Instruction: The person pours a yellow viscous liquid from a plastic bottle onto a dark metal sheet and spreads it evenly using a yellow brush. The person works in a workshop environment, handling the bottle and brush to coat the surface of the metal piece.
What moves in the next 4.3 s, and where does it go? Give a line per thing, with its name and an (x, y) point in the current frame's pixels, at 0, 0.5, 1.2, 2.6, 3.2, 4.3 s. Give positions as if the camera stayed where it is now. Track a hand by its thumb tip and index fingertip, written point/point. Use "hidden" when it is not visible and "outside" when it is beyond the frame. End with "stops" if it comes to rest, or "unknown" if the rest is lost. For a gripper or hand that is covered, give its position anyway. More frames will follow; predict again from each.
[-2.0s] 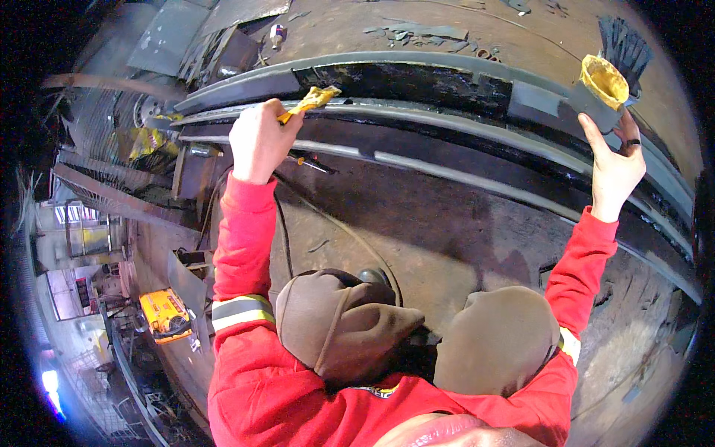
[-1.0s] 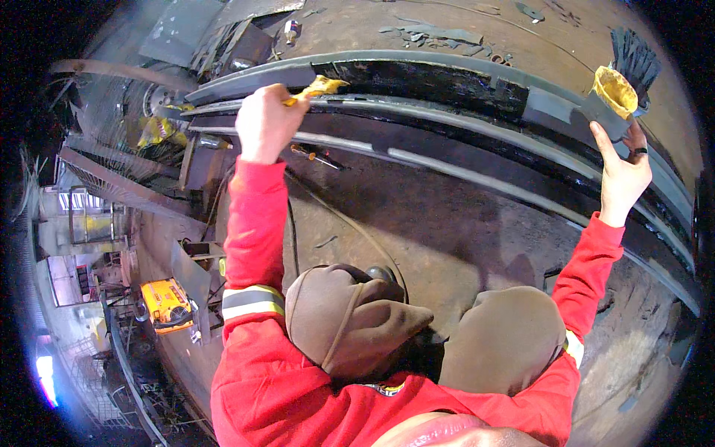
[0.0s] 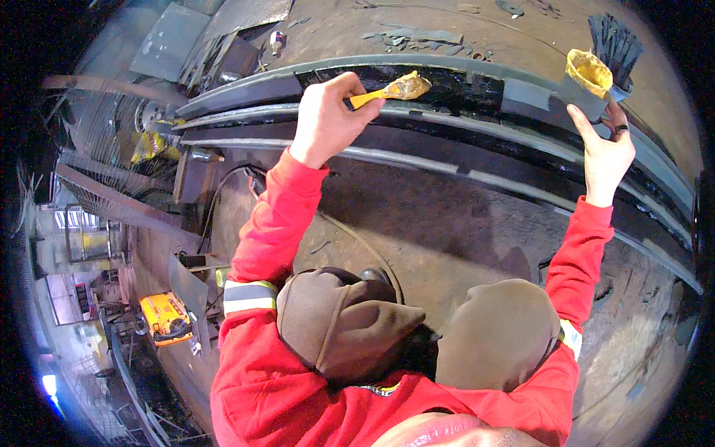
yellow brush: (391, 91) (368, 84) (308, 78) (293, 97) (290, 87) (430, 104)
cup with yellow-coated rim: (585, 82) (588, 82) (600, 105) (597, 96) (592, 94) (591, 89)
left hand: (379, 102)/(359, 100) (360, 100)/(341, 103) (282, 108)/(278, 112) (284, 102)/(272, 98) (283, 102)/(269, 104) (415, 108)/(399, 97)
right hand: (573, 106)/(603, 95) (575, 106)/(606, 94) (578, 125)/(612, 101) (579, 120)/(609, 97) (576, 119)/(605, 96) (575, 115)/(605, 93)

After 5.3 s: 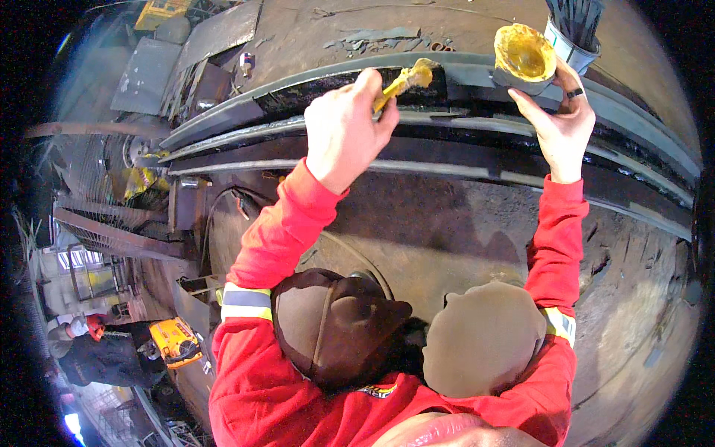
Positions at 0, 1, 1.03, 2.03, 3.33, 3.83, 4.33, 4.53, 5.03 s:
yellow brush: (402, 84) (173, 281) (173, 286) (173, 341) (167, 365) (154, 315) (139, 313) (147, 307) (150, 316)
cup with yellow-coated rim: (523, 59) (435, 89) (397, 106) (240, 263) stops
clear plastic bottle of yellow liquid: (193, 182) (193, 182) (193, 182) hidden (196, 170) (179, 217) (144, 279) (154, 281) (161, 285)
small white bottle stopper: hidden hidden hidden hidden hidden (195, 241) (151, 304) (151, 306) (152, 311)
left hand: (393, 102)/(370, 102) (191, 291)/(188, 280) (193, 296)/(189, 286) (179, 342)/(179, 341) (174, 357)/(180, 368) (163, 314)/(165, 315) (144, 310)/(149, 310) (151, 309)/(159, 312) (157, 314)/(163, 312)
right hand: (517, 90)/(546, 54) (471, 110)/(468, 75) (441, 123)/(434, 86) (266, 260)/(256, 247) (190, 182)/(194, 176) (164, 211)/(173, 205) (124, 276)/(135, 270) (135, 276)/(147, 271) (143, 276)/(153, 276)

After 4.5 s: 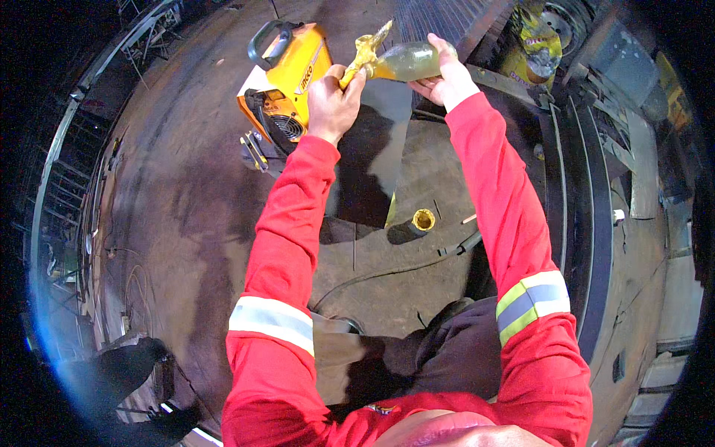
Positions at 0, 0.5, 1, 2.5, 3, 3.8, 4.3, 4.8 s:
yellow brush: (363, 56) (341, 55) (325, 59) (264, 204) (279, 223) (344, 156) (325, 164) (314, 174)
clear plastic bottle of yellow liquid: (407, 61) (395, 73) (425, 56) (378, 81) (374, 88) (367, 81) (364, 79) (371, 77)
small white bottle stopper: (362, 60) (355, 71) (346, 84) (284, 212) (341, 255) stops
left hand: (361, 70)/(351, 82) (349, 75)/(351, 87) (337, 80)/(341, 85) (282, 217)/(279, 210) (287, 241)/(277, 231) (325, 176)/(321, 164) (317, 184)/(309, 176) (332, 206)/(322, 198)
right hand: (427, 35)/(425, 50) (421, 45)/(414, 59) (449, 29)/(448, 40) (370, 55)/(390, 44) (361, 56)/(375, 42) (355, 52)/(380, 36) stops

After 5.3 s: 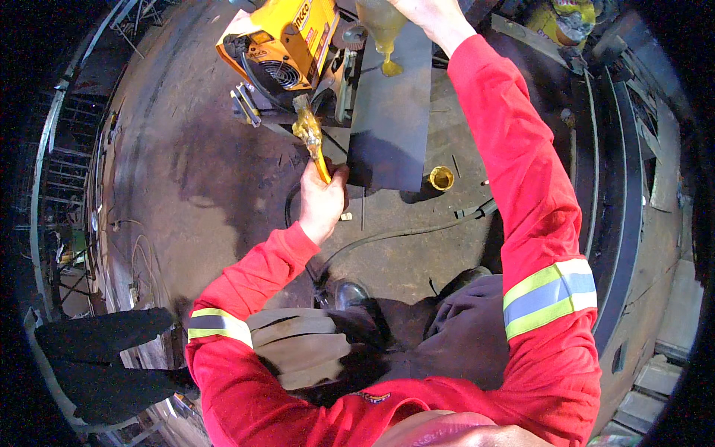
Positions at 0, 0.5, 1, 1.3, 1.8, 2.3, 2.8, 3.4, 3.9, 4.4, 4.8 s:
clear plastic bottle of yellow liquid: (381, 18) (373, 25) (355, 48) (334, 64) (316, 80) (364, 58) (403, 27) hidden hidden hidden hidden
right hand: outside outside outside (286, 11)/outside (205, 46)/outside outside outside outside outside outside outside

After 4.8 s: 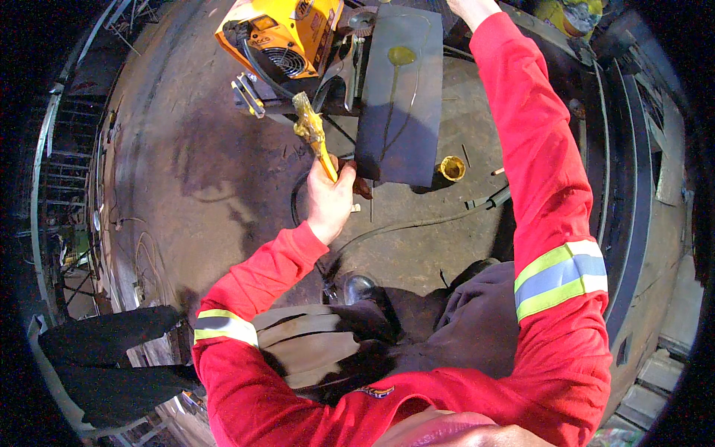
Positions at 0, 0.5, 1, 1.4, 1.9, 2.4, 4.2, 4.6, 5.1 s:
clear plastic bottle of yellow liquid: hidden (371, 7) (366, 13) (353, 21) (339, 25) (317, 35) (338, 32) (403, 59) (432, 66)
dark rectangular metal sheet: (401, 95) (397, 95) (400, 94) (398, 95) (398, 95) (398, 95) (396, 111) (399, 105) (396, 103)
right hand: outside outside outside outside outside outside (466, 21)/outside (421, 7)/outside (432, 25)/(445, 10)

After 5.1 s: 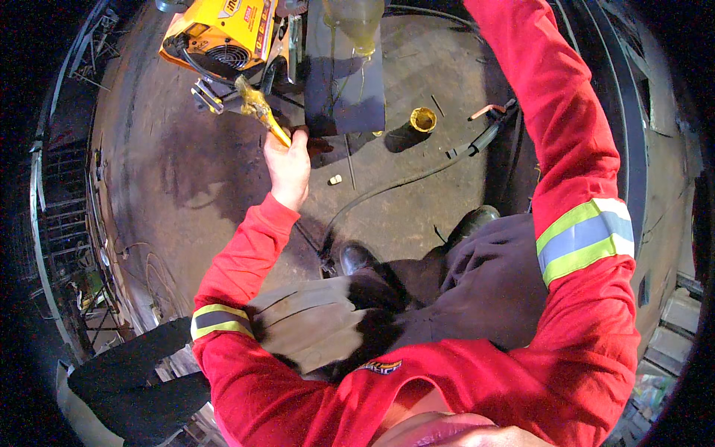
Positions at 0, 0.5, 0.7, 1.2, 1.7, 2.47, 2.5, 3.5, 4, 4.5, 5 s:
yellow brush: (260, 111) (262, 108) (262, 109) (265, 108) (260, 118) (261, 125) (262, 125) outside (295, 22) (316, 39) (328, 47)
clear plastic bottle of yellow liquid: (357, 18) (369, 3) outside outside (492, 34) (475, 71) (480, 72) (471, 61) stops
dark rectangular metal sheet: (343, 65) (345, 57) (346, 56) (352, 50) (344, 53) (345, 56) (348, 56) (302, 6) (306, 17) (327, 0) outside
left hand: (303, 127)/(295, 130) (305, 124)/(296, 132) (305, 125)/(296, 134) (301, 128)/(292, 133) (298, 133)/(290, 139) (301, 138)/(297, 140) (301, 136)/(298, 140) outside (267, 21)/(273, 16) (290, 49)/(295, 46) (299, 53)/(305, 47)
right hand: outside outside outside outside (508, 48)/(504, 44) (460, 81)/(476, 72) (464, 81)/(480, 73) (401, 130)/(404, 131) (393, 111)/(387, 116) (380, 90)/(380, 92) (379, 88)/(379, 92)

